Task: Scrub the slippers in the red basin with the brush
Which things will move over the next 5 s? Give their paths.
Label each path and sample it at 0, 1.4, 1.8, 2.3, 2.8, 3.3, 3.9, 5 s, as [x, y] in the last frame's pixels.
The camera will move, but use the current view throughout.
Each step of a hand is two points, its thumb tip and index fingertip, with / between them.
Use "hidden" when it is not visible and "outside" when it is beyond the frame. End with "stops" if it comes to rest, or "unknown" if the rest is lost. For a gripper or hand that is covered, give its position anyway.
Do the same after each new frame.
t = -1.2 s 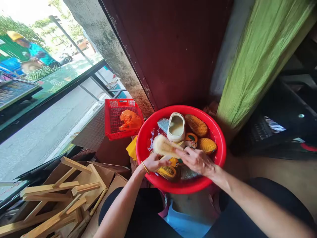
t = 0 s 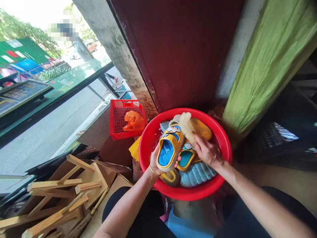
scrub brush with blue handle: [192, 137] [196, 162] [199, 158] [196, 159] [194, 151] [178, 158] [178, 147] [188, 144]
yellow and navy cartoon slipper: [170, 148] [156, 139] [160, 145] [164, 172] stops
yellow and navy cartoon slipper: [169, 177] [169, 177] [169, 177] [171, 177] [176, 166] [158, 147] [167, 149] [166, 148]
left hand: [163, 143]/[177, 144] [155, 139]/[156, 140] [163, 161]/[163, 147] [173, 174]/[176, 163] [172, 176]/[175, 157] [156, 142]/[168, 140] [161, 143]/[170, 142] [157, 146]/[169, 144]
right hand: [194, 147]/[188, 138] [191, 159]/[185, 153] [195, 154]/[190, 147] [192, 157]/[187, 150] [192, 152]/[188, 145] [184, 162]/[176, 152] [185, 152]/[179, 144] [192, 150]/[187, 140]

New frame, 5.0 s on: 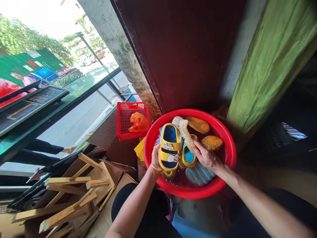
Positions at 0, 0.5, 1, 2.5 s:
scrub brush with blue handle: [191, 143] [195, 149] [209, 133] [210, 133]
yellow and navy cartoon slipper: [170, 147] [169, 147] [163, 146] [163, 152]
light blue cartoon clog: [201, 173] [201, 173] [201, 173] [211, 163]
left hand: [161, 145]/[173, 143] [165, 147]/[170, 146] [157, 145]/[155, 141] [211, 185]/[203, 163]
right hand: [195, 149]/[191, 139] [205, 154]/[192, 148] [210, 139]/[208, 132] [212, 138]/[210, 129]

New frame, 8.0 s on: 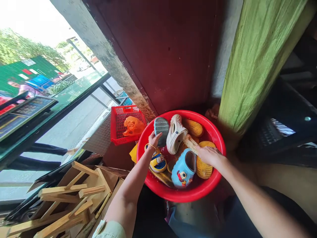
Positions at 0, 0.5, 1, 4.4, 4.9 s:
scrub brush with blue handle: [195, 148] [191, 144] [186, 139] [182, 141] [185, 141]
light blue cartoon clog: [161, 130] [170, 145] hidden [166, 156] [162, 150]
left hand: [162, 133]/[161, 132] [170, 147]/[165, 136] unknown

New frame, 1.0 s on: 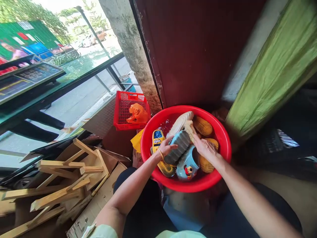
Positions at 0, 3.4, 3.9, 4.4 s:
scrub brush with blue handle: [193, 135] [189, 136] [193, 136] [193, 147]
light blue cartoon clog: hidden [173, 147] [170, 140] [180, 147]
right hand: [195, 141]/[193, 134] [193, 142]/[190, 135] [197, 142]/[193, 134] [199, 159]/[192, 149]

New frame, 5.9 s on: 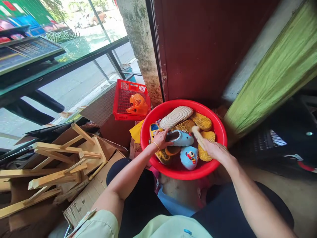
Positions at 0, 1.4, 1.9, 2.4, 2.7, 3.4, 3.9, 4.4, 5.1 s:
scrub brush with blue handle: [201, 140] [191, 129] [192, 130] [200, 136] [178, 144] [183, 137] [182, 142] [195, 141] [195, 153]
light blue cartoon clog: [180, 138] [180, 136] [182, 138] [185, 141] [186, 142] [181, 141] [186, 139] [182, 139] [180, 138]
left hand: [172, 144]/[170, 130] [177, 140]/[177, 141] unknown
right hand: [205, 145]/[202, 138] [190, 139]/[188, 129] [193, 138]/[192, 130] [199, 137]/[198, 129] [184, 150]/[180, 140] [189, 145]/[185, 136] [186, 150]/[183, 141] [191, 144]/[190, 138] [194, 152]/[189, 145]

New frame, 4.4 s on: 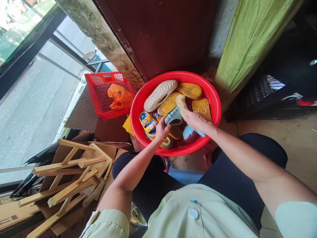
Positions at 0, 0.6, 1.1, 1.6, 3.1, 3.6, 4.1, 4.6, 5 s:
scrub brush with blue handle: [187, 114] [189, 127] [186, 132] [182, 131] [190, 144] [193, 140] [183, 134] [215, 131] [208, 123]
light blue cartoon clog: [174, 117] [172, 116] [179, 116] [178, 115] [171, 117] [174, 119] [170, 120] [166, 117] [170, 111]
left hand: [170, 125]/[169, 116] [164, 114]/[165, 115] [175, 118]/[177, 120] [178, 122]/[177, 120] [164, 115]/[173, 120] [167, 117]/[174, 120] [165, 118]/[168, 118] [159, 114]/[170, 116] [159, 109]/[173, 109]
right hand: [184, 119]/[182, 113] [187, 127]/[182, 120] [183, 128]/[180, 126] [179, 123]/[177, 121] [184, 142]/[179, 142] [189, 138]/[183, 137] [177, 130]/[177, 134] [207, 127]/[198, 121] [202, 118]/[196, 113]

